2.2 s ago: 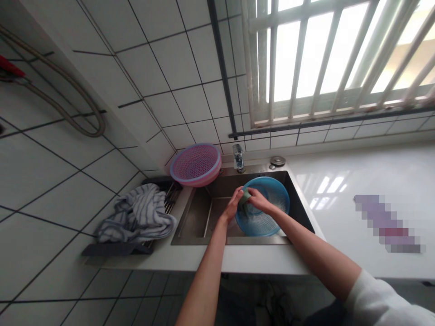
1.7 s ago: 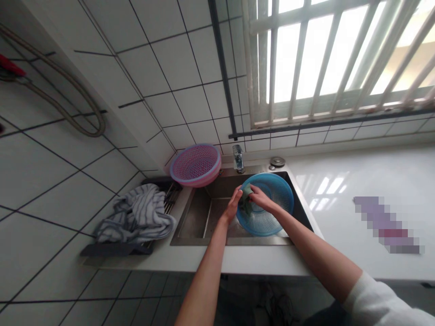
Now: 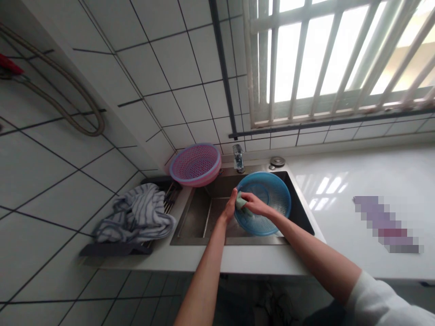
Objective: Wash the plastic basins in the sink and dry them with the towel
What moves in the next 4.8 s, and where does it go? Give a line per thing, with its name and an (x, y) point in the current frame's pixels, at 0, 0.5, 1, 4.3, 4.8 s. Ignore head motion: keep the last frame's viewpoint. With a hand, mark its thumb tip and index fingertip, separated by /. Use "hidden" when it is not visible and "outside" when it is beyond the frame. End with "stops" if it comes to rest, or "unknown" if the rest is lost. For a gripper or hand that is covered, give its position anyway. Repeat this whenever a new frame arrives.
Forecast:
small green dishcloth: (241, 204) (240, 209) (243, 198) (248, 191) (238, 207)
right hand: (242, 201)/(240, 201) (241, 209)/(238, 208) (245, 200)/(241, 198) (246, 192)/(245, 191) (241, 208)/(239, 207)

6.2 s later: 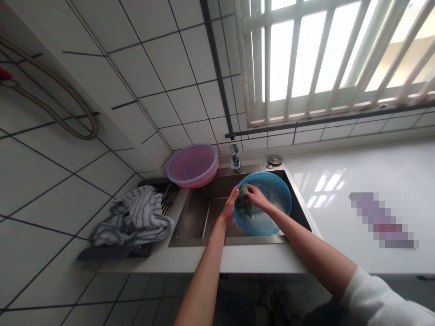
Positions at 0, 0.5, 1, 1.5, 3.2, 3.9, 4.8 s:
right hand: (243, 197)/(239, 195) (244, 191)/(242, 192) (241, 198)/(239, 199) (239, 199)/(239, 199) (239, 202)/(237, 202) (238, 199)/(238, 199) (237, 204)/(237, 205)

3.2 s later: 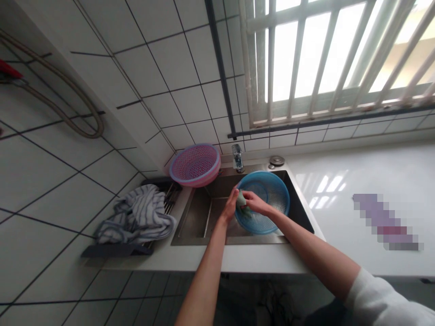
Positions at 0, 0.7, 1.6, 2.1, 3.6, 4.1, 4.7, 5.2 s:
small green dishcloth: (242, 203) (240, 202) (242, 201) (239, 205) (247, 192) (239, 203) (247, 194) (244, 201)
right hand: (241, 202)/(239, 202) (241, 199)/(240, 199) (239, 204)/(239, 205) (240, 199)/(239, 201) (245, 190)/(245, 191) (239, 197)/(238, 198) (244, 192)/(244, 194) (241, 197)/(240, 200)

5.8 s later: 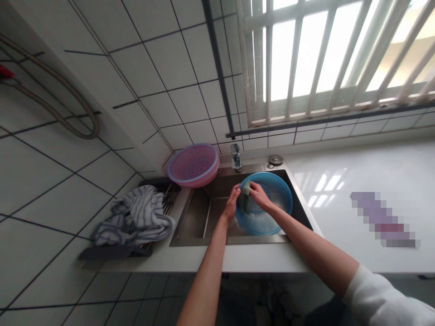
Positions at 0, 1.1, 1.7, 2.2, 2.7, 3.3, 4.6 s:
small green dishcloth: (245, 194) (239, 203) (248, 188) (245, 195) (239, 208) (245, 193) (242, 199)
right hand: (242, 190)/(242, 193) (238, 198)/(237, 200) (245, 186)/(245, 189) (243, 192)/(242, 194) (238, 202)/(235, 203) (242, 192)/(241, 194) (239, 195)/(238, 197)

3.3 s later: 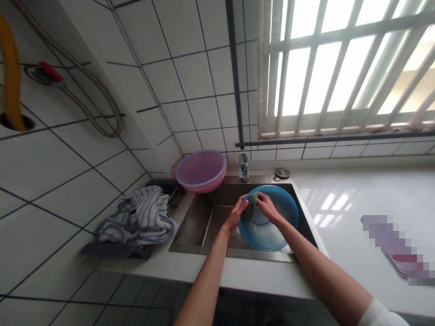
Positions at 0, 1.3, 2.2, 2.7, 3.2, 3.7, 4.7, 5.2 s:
blue plastic colander basin: (268, 217) (268, 217) (265, 215) (269, 217) (270, 215) (270, 214) (264, 210) (266, 209)
small green dishcloth: (251, 203) (247, 209) (244, 214) (251, 201) (252, 199) (256, 199) (242, 216) (245, 217)
right hand: (248, 201)/(247, 203) (245, 205)/(244, 206) (243, 205)/(242, 207) (250, 198)/(249, 201) (254, 191)/(254, 194) (257, 188)/(254, 194) (238, 212)/(242, 217) (238, 210)/(241, 216)

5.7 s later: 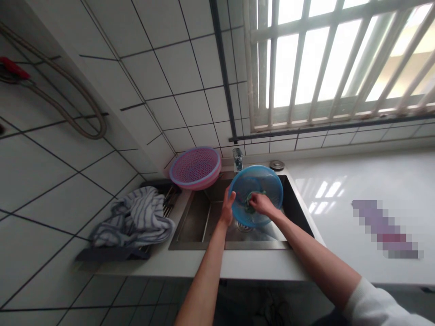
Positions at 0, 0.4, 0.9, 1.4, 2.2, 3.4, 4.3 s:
blue plastic colander basin: (256, 197) (262, 208) (262, 210) (262, 210) (247, 206) (251, 217) (252, 216)
small green dishcloth: (251, 201) (254, 196) (249, 202) (248, 205) (245, 199) (249, 199) (250, 191)
left hand: (234, 192)/(234, 185) (246, 198)/(245, 189) (248, 198)/(246, 190) (245, 197)/(245, 190) (241, 197)/(235, 187) (241, 201)/(244, 194) (237, 195)/(237, 192)
right hand: (251, 202)/(251, 204) (255, 191)/(255, 190) (250, 195)/(248, 193) (246, 199)/(245, 197) (244, 197)/(243, 194) (250, 198)/(246, 197) (256, 191)/(254, 189)

